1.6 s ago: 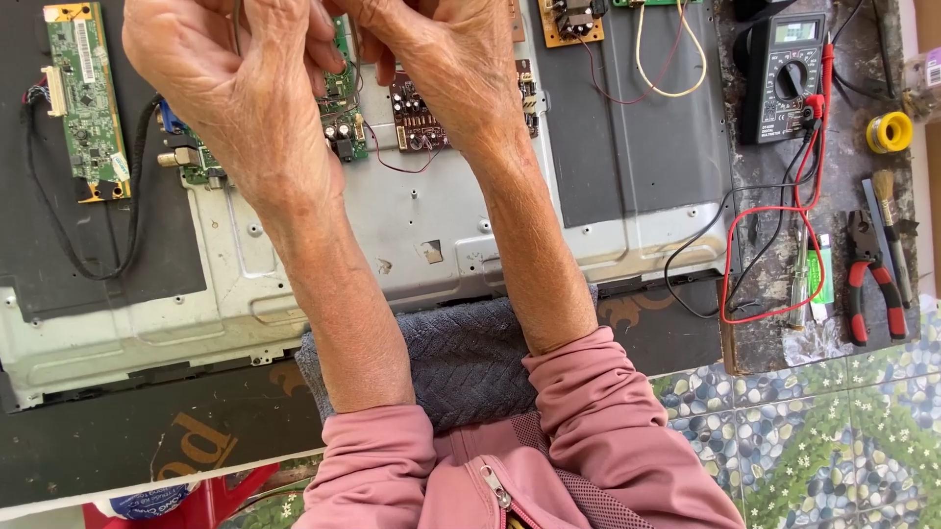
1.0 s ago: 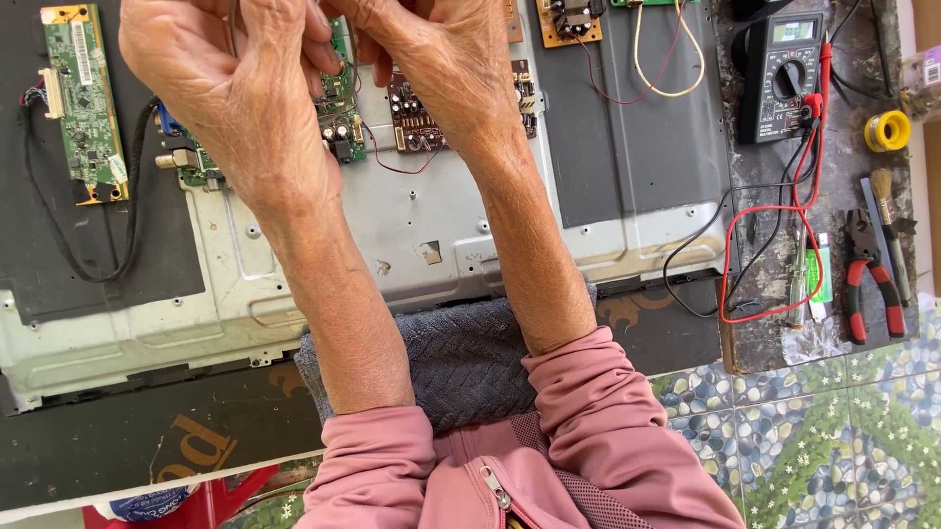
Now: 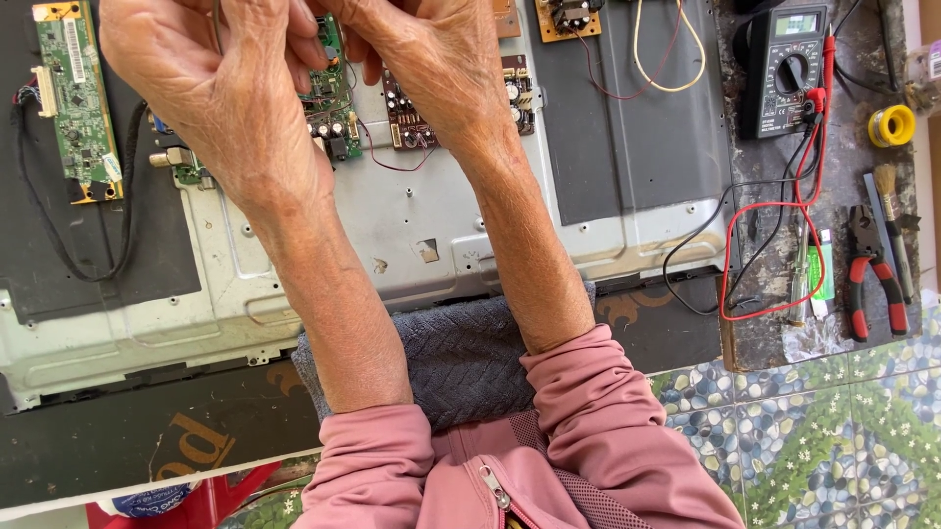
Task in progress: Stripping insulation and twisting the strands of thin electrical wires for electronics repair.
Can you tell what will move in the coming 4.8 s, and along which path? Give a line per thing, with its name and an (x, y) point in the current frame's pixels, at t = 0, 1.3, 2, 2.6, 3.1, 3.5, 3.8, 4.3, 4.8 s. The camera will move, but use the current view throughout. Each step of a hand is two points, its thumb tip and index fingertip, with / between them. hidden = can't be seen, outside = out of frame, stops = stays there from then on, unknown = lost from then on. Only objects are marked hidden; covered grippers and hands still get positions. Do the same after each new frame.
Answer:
thin grey wire: (216, 26) (220, 9) outside outside outside outside outside outside outside
left hand: outside outside/(274, 4) outside outside outside outside outside outside outside
right hand: outside/(365, 56) outside/(337, 1) unknown

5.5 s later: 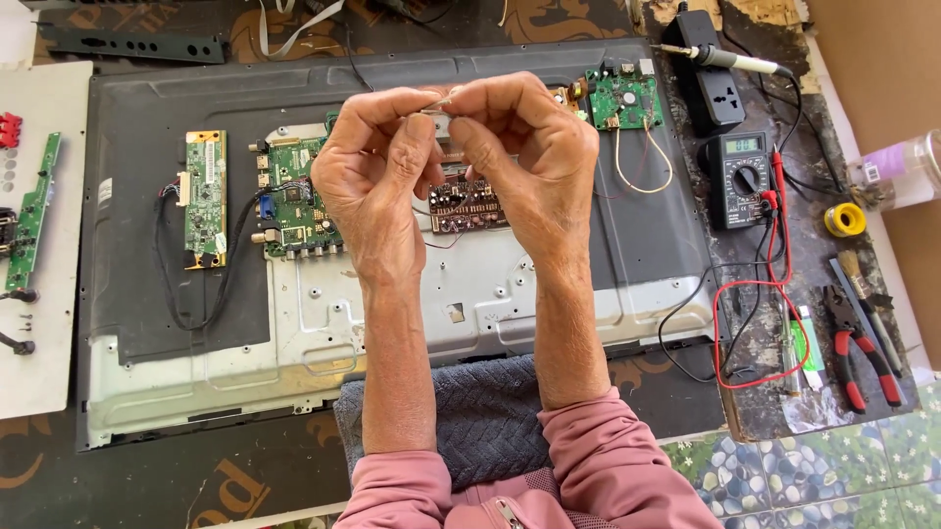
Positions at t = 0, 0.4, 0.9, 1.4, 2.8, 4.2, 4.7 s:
thin grey wire: (431, 112) (443, 116) (448, 120) (448, 123) (441, 124) (434, 122) (448, 125)
left hand: (422, 117)/(429, 106) (429, 117)/(433, 113) (437, 119)/(438, 114) (442, 121)/(445, 113) (441, 122)/(443, 115) (433, 121)/(429, 125) (439, 122)/(440, 117)
right hand: (453, 122)/(452, 108) (459, 122)/(462, 121) (463, 126)/(466, 135) (455, 130)/(460, 130) (449, 130)/(461, 128) (447, 122)/(450, 119) (458, 118)/(465, 114)

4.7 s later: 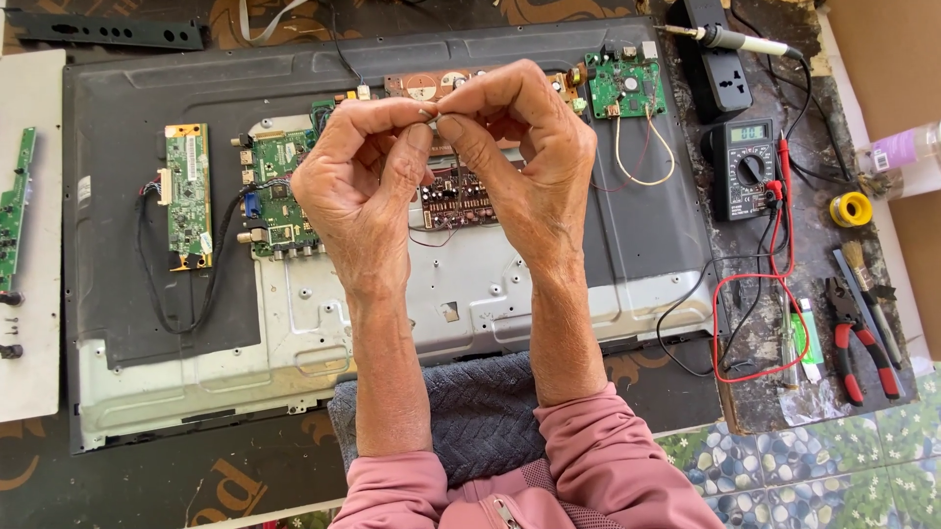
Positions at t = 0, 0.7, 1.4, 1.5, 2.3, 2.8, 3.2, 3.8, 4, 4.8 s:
thin grey wire: (431, 123) (435, 127) (434, 127) (436, 130) (439, 134) (455, 190) (453, 199) (441, 145) (435, 133) (440, 127)
right hand: (441, 116)/(449, 113) (441, 125)/(453, 107) (446, 125)/(449, 110) (442, 126)/(450, 114) (438, 138)/(465, 122) (437, 131)/(450, 121) (440, 123)/(451, 123) (448, 122)/(453, 111) (438, 131)/(449, 108) (443, 125)/(425, 100)

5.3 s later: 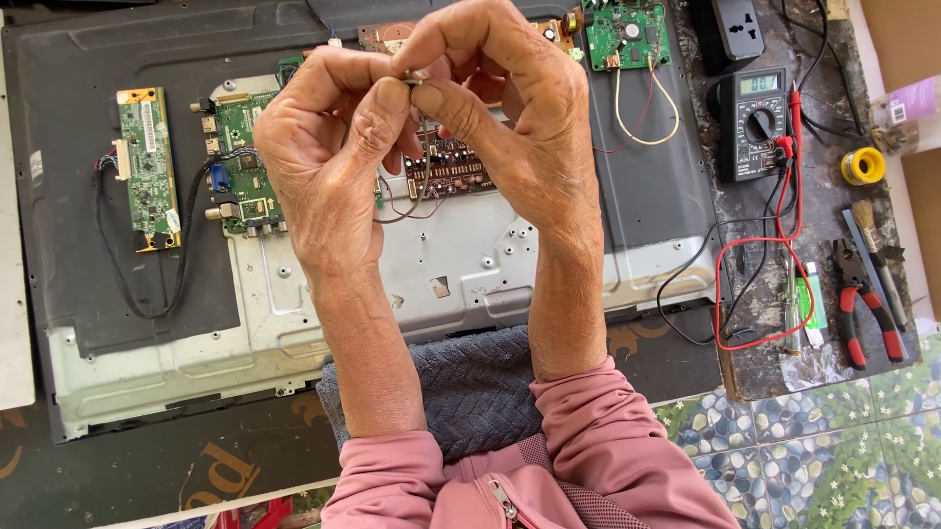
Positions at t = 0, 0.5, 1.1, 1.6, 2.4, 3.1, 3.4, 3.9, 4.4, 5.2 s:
thin grey wire: (416, 115) (349, 161) (291, 92) (311, 113) (376, 113) (385, 118) (369, 115) (344, 122) (402, 173) (403, 233)
left hand: (397, 81)/(404, 81) (297, 59)/(315, 67) (198, 86)/(208, 70) (226, 78)/(241, 78) (218, 101)/(252, 127) (235, 125)/(264, 143) (226, 156)/(256, 146) (184, 162)/(217, 149) (228, 102)/(256, 132) (344, 113)/(321, 119)
right hand: (410, 80)/(410, 69) (417, 54)/(447, 14) (310, 175)/(260, 156) (329, 186)/(306, 185) (300, 208)/(264, 197) (294, 216)/(255, 202) (296, 227)/(284, 219) (293, 230)/(266, 231) (384, 168)/(350, 157) (388, 113)/(368, 105)

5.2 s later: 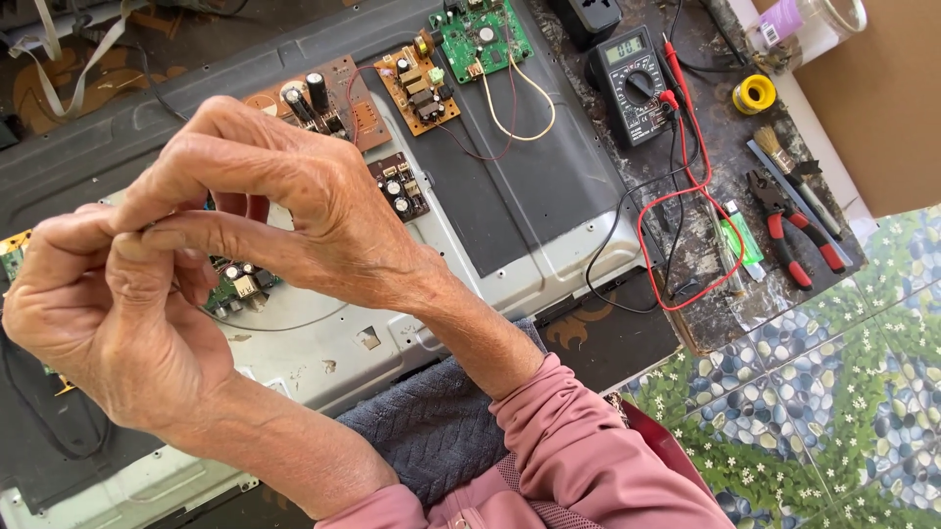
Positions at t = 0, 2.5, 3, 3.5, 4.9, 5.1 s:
thin grey wire: (243, 326) (256, 336) (261, 339) (295, 321) (239, 343) (221, 350)
right hand: (148, 232)/(123, 231) (214, 145)/(196, 150) (206, 154)/(192, 160) (187, 180)/(193, 182) (156, 209)/(146, 201) (150, 222)/(121, 219)

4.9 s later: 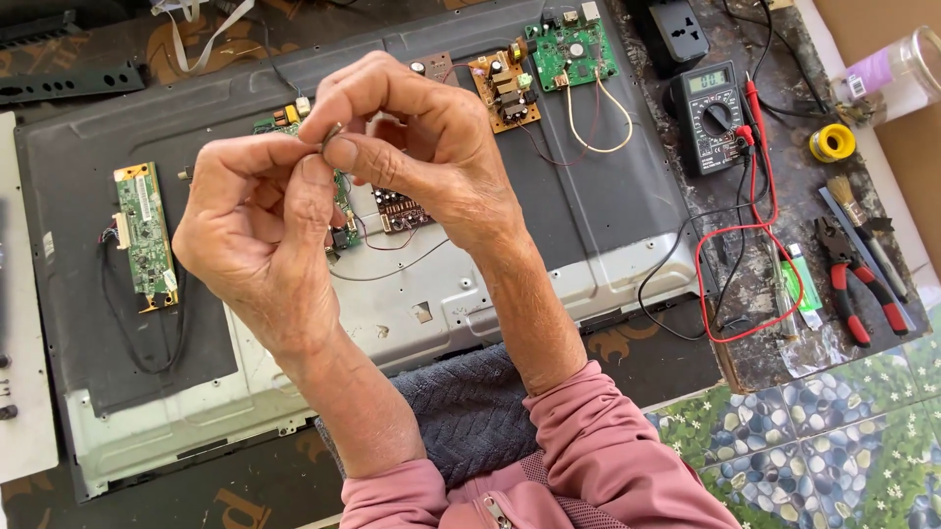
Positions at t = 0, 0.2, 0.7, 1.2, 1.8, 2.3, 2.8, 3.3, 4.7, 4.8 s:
thin grey wire: (353, 278) (341, 279) (303, 286) (220, 297) (319, 235) (277, 183) (282, 188) (259, 181) (224, 206) (227, 204)
left hand: (316, 150)/(305, 153) (301, 154)/(296, 157) (224, 174)/(219, 177) (17, 247)/(48, 233) (256, 168)/(245, 148) (341, 157)/(337, 151) (347, 154)/(345, 148) (307, 151)/(311, 150) (288, 179)/(279, 181) (285, 175)/(275, 180)
right hand: (327, 143)/(315, 137) (330, 150)/(299, 147) (381, 105)/(358, 54) (363, 222)/(332, 183) (335, 157)/(333, 154) (344, 133)/(341, 135) (349, 126)/(344, 124) (337, 109)/(362, 128) (331, 147)/(327, 156) (335, 144)/(323, 155)

